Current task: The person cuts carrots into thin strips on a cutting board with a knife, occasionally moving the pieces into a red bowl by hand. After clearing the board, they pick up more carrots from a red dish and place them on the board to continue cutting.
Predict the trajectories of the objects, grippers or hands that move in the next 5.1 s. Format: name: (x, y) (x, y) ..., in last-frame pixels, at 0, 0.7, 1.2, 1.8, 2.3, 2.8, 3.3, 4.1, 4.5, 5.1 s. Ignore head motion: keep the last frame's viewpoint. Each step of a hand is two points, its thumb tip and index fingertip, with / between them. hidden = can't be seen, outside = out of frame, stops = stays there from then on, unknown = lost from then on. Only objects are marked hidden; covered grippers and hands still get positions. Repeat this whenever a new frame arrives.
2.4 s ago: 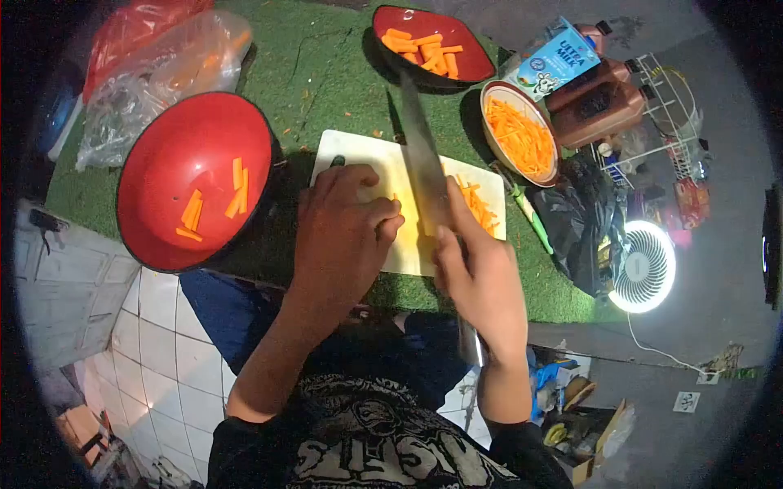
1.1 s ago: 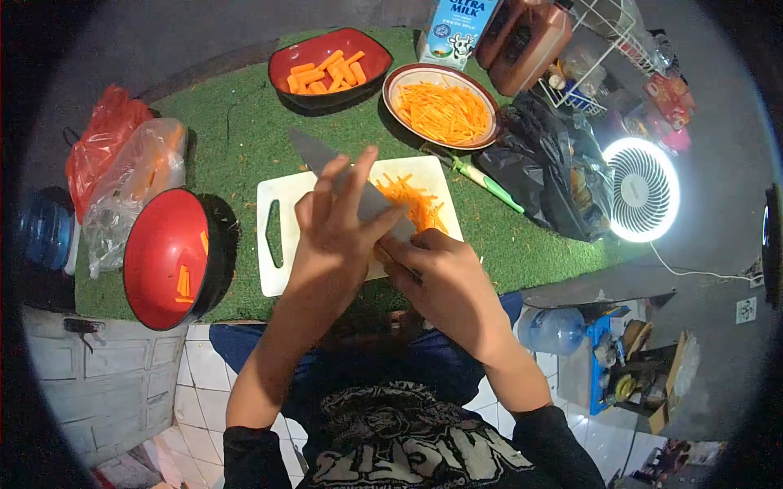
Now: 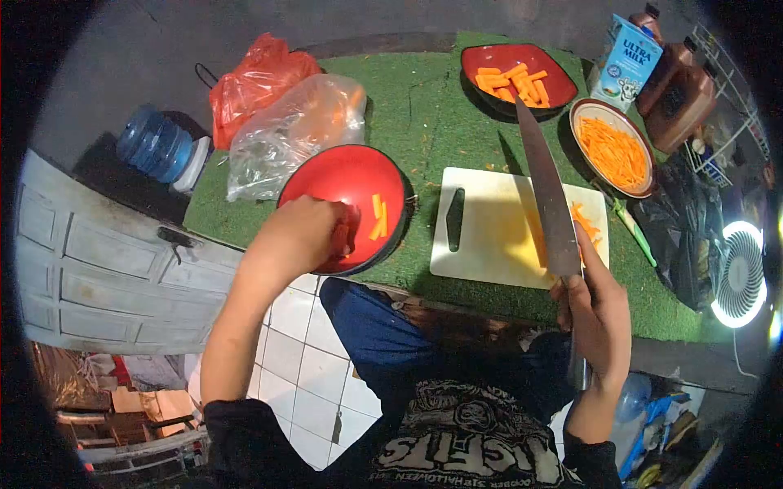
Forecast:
large kitchen knife: (562, 244) (574, 253) (587, 266) (581, 270) (554, 273) (537, 259) (531, 245) (520, 225) (524, 237) (531, 231)
carrot slice: hidden (349, 187) (516, 240) (513, 230) (516, 243) (516, 243) (516, 235) stops
left hand: (334, 239)/(339, 222) (328, 200)/(329, 191) (502, 244)/(507, 231) (507, 232)/(493, 225) (512, 258)/(509, 253) (505, 255)/(506, 240) (510, 250)/(506, 240) (506, 250)/(503, 241) stops
right hand: (570, 281)/(573, 228) (585, 286)/(584, 232) (591, 303)/(598, 251) (580, 311)/(595, 252) (551, 304)/(566, 244) (539, 290)/(545, 220) (542, 288)/(545, 218) (527, 265)/(531, 196) (532, 281)/(536, 209) (534, 250)/(539, 188)

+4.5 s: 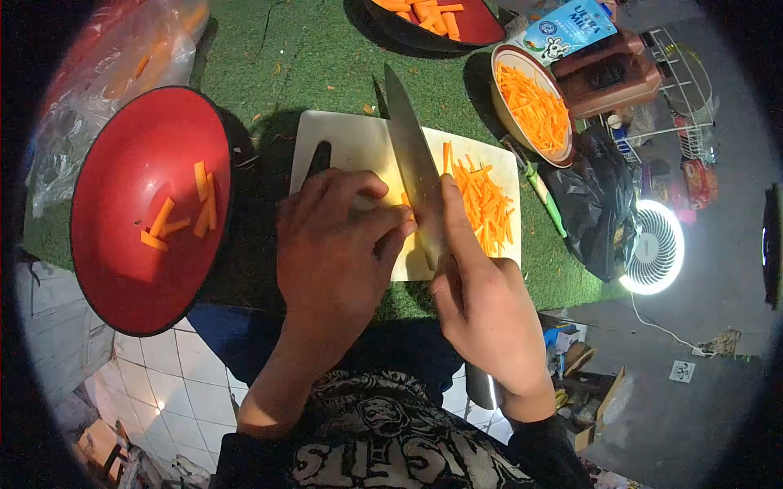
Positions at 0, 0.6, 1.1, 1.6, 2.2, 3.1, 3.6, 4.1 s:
large kitchen knife: (429, 220) (440, 210) (428, 230) (419, 217) (489, 253) (485, 240) (483, 247) (468, 231)
left hand: (399, 230)/(395, 219) (394, 230)/(394, 220) (394, 231)/(394, 221) (389, 235)/(393, 221) (433, 236)/(446, 214) (457, 231)/(488, 198) (410, 269)/(464, 220) (192, 207)/(188, 172)
right hand: (441, 280)/(451, 180) (443, 237)/(455, 149) (429, 278)/(444, 179) (422, 268)/(437, 170) (484, 295)/(499, 224) (470, 301)/(474, 251) (483, 296)/(487, 267) (490, 273)/(485, 204)

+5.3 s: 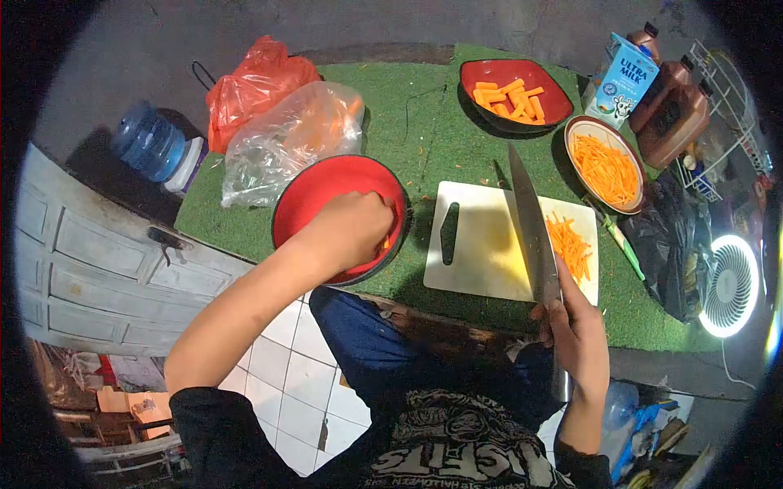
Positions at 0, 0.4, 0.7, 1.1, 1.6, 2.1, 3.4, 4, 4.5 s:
large kitchen knife: (544, 275) (562, 279) (572, 276) (541, 273) (524, 265) (526, 255) (521, 257) (516, 241) (517, 242)
carrot slice: hidden (383, 198) (508, 239) stops
left hand: (363, 236)/(370, 221) (390, 217)/(393, 207) (504, 248)/(502, 236) (503, 262)/(504, 238) (506, 261)/(504, 240) (500, 261)/(499, 241) (499, 261)/(502, 233) stops
right hand: (554, 309)/(553, 257) (572, 309)/(573, 257) (577, 310)/(586, 256) (545, 306)/(555, 244) (530, 300)/(536, 233) (524, 281)/(537, 217) (530, 321)/(532, 240) (529, 302)/(525, 227) (527, 285)/(529, 215)

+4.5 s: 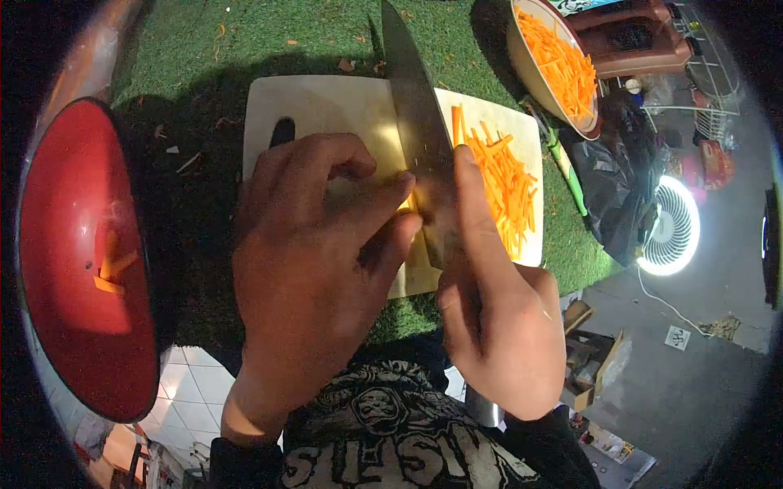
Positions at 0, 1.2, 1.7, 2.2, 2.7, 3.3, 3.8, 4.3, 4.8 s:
large kitchen knife: (438, 202) (423, 171) (489, 286) (500, 251) (501, 245) (541, 240) (501, 239) (491, 238) (488, 235)
left hand: (394, 236)/(397, 178) (380, 226)/(387, 190) (401, 227)/(395, 195) (429, 252)/(496, 207) (464, 241)/(522, 207) (128, 293)/(112, 233) (152, 298)/(136, 244) (149, 289)/(133, 249) (153, 299)/(139, 232)
right hand: (459, 280)/(468, 146) (442, 244)/(447, 129) (490, 315)/(528, 221) (474, 320)/(491, 268) (477, 318)/(486, 271) (551, 287)/(565, 200) (522, 295)/(533, 199) (511, 286)/(517, 197) (506, 280)/(512, 194)

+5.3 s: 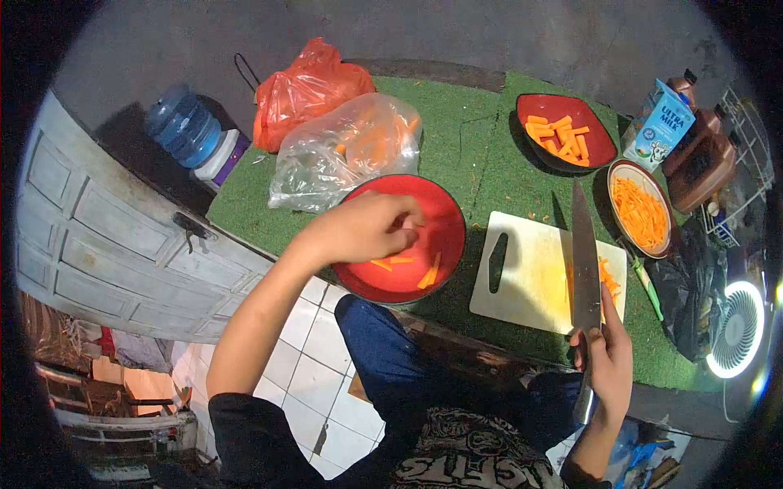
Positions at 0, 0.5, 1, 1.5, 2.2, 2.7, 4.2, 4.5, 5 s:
large kitchen knife: (587, 306) (591, 308) (591, 308) (608, 312) (639, 335) (636, 327) (624, 335) (579, 336) (566, 319)
small bunch of carrot slices: (429, 276) (436, 282) (445, 275) (437, 232) (527, 224) (519, 232) stops
carrot slice: (382, 264) (382, 264) (382, 264) (382, 264) (382, 264) (382, 264) (539, 287) (542, 303) (548, 302)
left hand: (411, 242)/(413, 226) (458, 256)/(447, 263) (450, 298)/(452, 273) (434, 245)/(440, 235) (521, 232)/(523, 222) (496, 175)/(501, 156) (541, 294)/(529, 288) (544, 306)/(534, 299) (544, 300)/(549, 284)
right hand: (594, 332)/(602, 286) (597, 341)/(606, 290) (598, 336)/(608, 288) (615, 346)/(628, 296) (636, 371)/(657, 326) (634, 359)/(653, 318) (621, 377)/(642, 326) (573, 376)/(603, 313) (565, 348)/(579, 294)

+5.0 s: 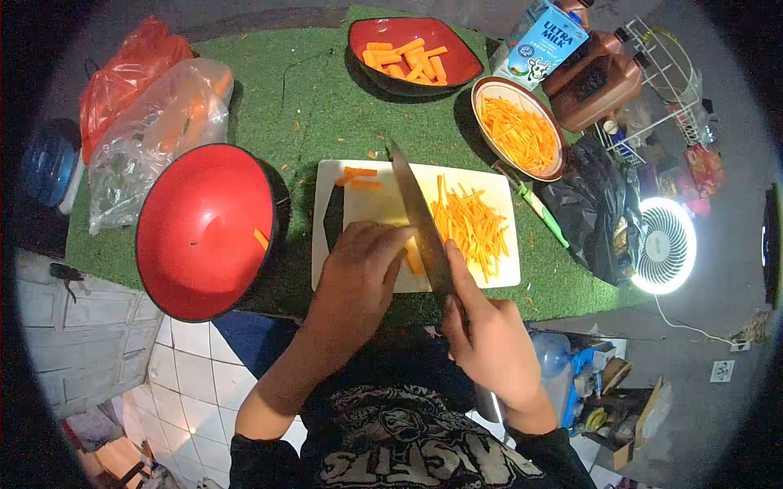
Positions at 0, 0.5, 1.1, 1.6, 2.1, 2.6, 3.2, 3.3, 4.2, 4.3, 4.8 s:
large kitchen knife: (440, 276) (435, 264) (423, 250) (427, 249) (426, 245) (417, 235) (435, 253) (432, 256) (464, 244) (472, 247) (465, 259)
left hand: (406, 258)/(408, 236) (411, 277)/(406, 252) (408, 272)/(406, 244) (410, 277)/(407, 250) (406, 272)/(405, 255) (400, 274)/(402, 257) (411, 275)/(408, 251) (411, 273)/(408, 253) (422, 267)/(421, 245) (428, 261)/(430, 237) (430, 263)/(460, 231)
right hand: (451, 311)/(451, 242) (446, 302)/(445, 225) (434, 309)/(435, 225) (440, 312)/(443, 226) (439, 297)/(441, 216) (427, 289)/(431, 213) (447, 307)/(447, 221) (446, 306)/(445, 221) (465, 269)/(479, 198) (477, 275)/(490, 209) (461, 318)/(458, 271)

